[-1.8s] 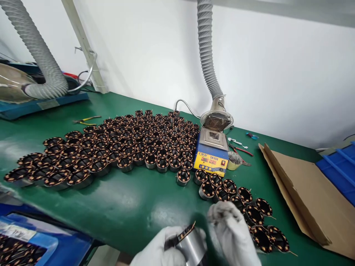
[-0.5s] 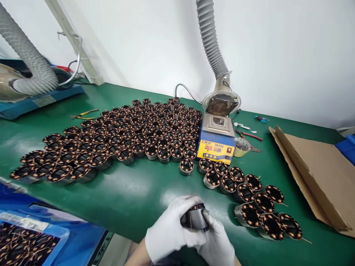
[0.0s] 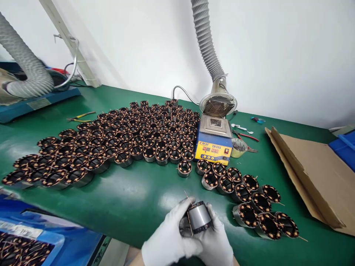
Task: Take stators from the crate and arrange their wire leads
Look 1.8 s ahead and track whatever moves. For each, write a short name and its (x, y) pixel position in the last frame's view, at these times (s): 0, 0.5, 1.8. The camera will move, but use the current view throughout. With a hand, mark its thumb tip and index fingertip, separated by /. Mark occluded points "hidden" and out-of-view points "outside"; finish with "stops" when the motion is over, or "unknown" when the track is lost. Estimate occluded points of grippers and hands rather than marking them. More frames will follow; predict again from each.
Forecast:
copper-wound steel stator: (198, 217) (196, 225) (187, 220)
left hand: (194, 235)/(192, 198) (180, 192)/(181, 190) (185, 205)/(180, 201)
right hand: (210, 205)/(188, 205) (202, 211)/(182, 219) (177, 225)/(186, 215)

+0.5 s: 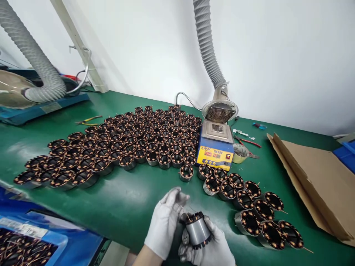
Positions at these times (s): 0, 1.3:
copper-wound steel stator: (197, 230) (188, 225)
left hand: (182, 196)/(183, 194) (186, 210)/(182, 205)
right hand: (204, 216)/(183, 223) (178, 230)/(188, 219)

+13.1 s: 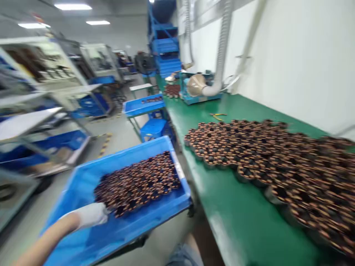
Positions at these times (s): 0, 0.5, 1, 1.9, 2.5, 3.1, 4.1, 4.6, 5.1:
copper-wound steel stator: (245, 173) (248, 206) (252, 254) outside outside outside outside outside outside

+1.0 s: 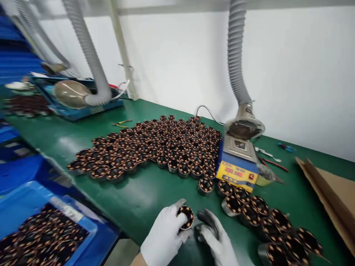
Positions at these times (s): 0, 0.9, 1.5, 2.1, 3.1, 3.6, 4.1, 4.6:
copper-wound steel stator: (185, 219) (204, 249) (202, 250) (208, 250) (200, 249) (198, 247) (194, 246) (194, 247)
left hand: (187, 233)/(189, 222) (221, 258)/(218, 245) (202, 211)/(204, 209) outside/(212, 221) (204, 209)/(207, 211) (203, 208)/(205, 209) (197, 208)/(196, 205) (201, 216)/(198, 216)
right hand: (204, 224)/(204, 213) (220, 245)/(208, 228) (215, 244)/(201, 231) (224, 232)/(205, 226) (192, 242)/(201, 235) (192, 246)/(201, 232) (191, 248)/(198, 231) (191, 250)/(198, 233)

